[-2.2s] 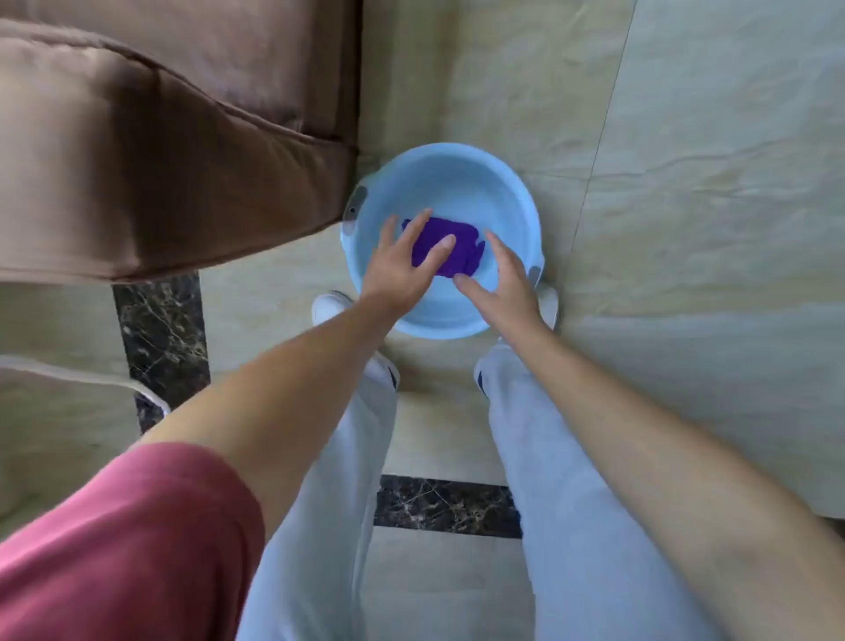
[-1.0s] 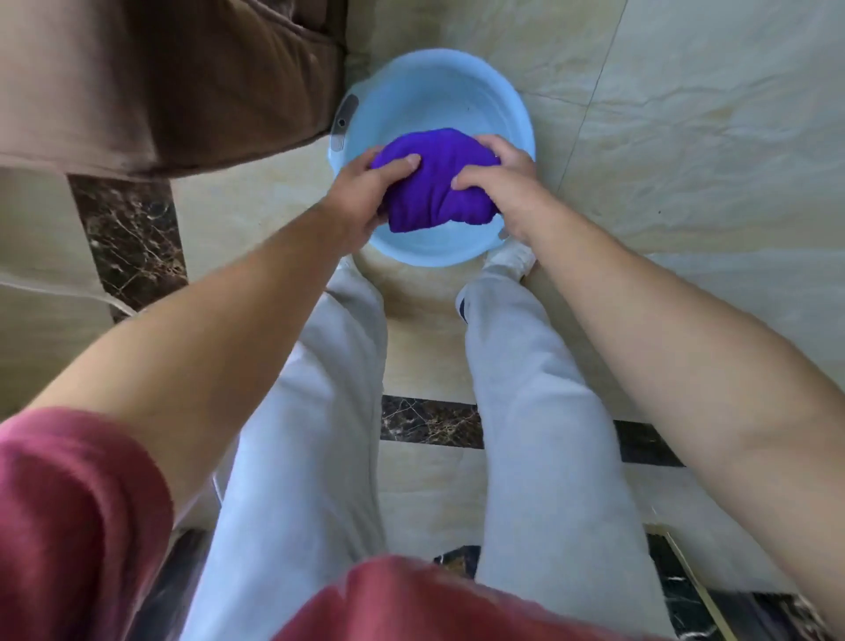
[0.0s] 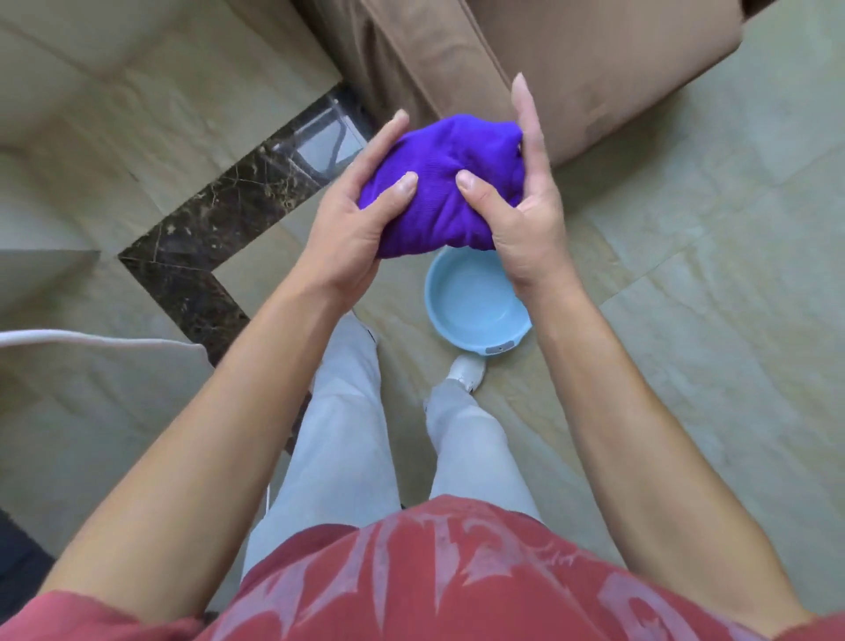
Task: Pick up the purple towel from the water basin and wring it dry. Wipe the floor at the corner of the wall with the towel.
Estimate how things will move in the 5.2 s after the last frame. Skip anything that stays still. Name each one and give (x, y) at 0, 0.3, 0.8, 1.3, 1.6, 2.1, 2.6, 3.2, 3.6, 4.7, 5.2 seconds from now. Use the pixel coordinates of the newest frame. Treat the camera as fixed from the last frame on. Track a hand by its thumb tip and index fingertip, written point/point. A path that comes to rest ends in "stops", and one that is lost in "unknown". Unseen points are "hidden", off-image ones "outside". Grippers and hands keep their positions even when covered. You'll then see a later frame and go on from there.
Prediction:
purple towel: (442, 185) (216, 79) outside outside outside (217, 26) (209, 20) outside (208, 23) (128, 90) (56, 152)
left hand: (418, 188)/(405, 135) (172, 75)/(165, 24) outside outside outside (205, 32)/(202, 16) (196, 84)/(177, 70) (190, 121)/(157, 101) (191, 123)/(156, 111) (150, 195)/(121, 203) (162, 217)/(120, 220)
right hand: (456, 182)/(509, 101) (231, 72)/outside outside outside outside (225, 13)/outside (208, 16)/outside (245, 7)/outside (196, 44)/(190, 18) (112, 109)/(106, 84) (48, 174)/(34, 154)

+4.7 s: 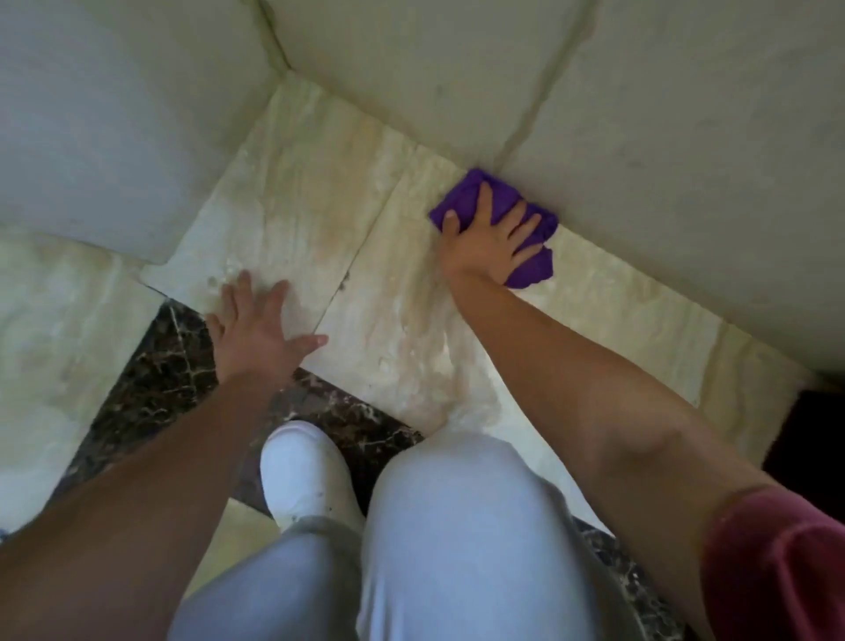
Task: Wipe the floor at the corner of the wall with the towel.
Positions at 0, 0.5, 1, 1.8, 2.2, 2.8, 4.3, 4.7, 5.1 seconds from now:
purple towel: (496, 225) (322, 130) (306, 117) (189, 284) (170, 290) (41, 258) outside outside outside
left hand: (325, 332)/(281, 280) (292, 362)/(246, 291) (283, 354)/(243, 293) (202, 421)/(117, 378) (127, 434)/(78, 389) (10, 402)/outside outside outside outside
right hand: (452, 215)/(489, 188) (274, 133)/(300, 97) (287, 144)/(281, 105) (163, 332)/(146, 285) (191, 346)/(154, 327) (40, 324)/(16, 266) outside outside outside

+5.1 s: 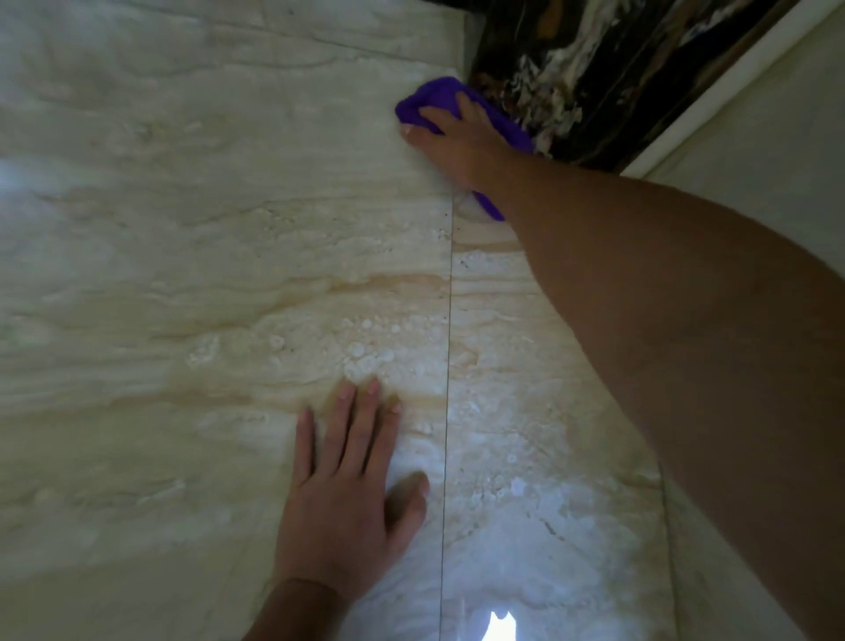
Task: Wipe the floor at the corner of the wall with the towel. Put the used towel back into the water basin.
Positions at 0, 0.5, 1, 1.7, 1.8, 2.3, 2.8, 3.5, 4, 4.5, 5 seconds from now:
purple towel: (462, 130) (516, 184) (599, 248) (618, 537) (631, 617) hidden hidden hidden hidden hidden hidden
left hand: (414, 485)/(385, 408) (408, 482)/(383, 405) (408, 478)/(384, 404) (418, 501)/(368, 418) (431, 558)/(391, 495) unknown
right hand: (402, 130)/(422, 108) (494, 216)/(481, 181) (586, 264)/(576, 204) (610, 554)/(583, 493) (625, 606)/(594, 558) unknown

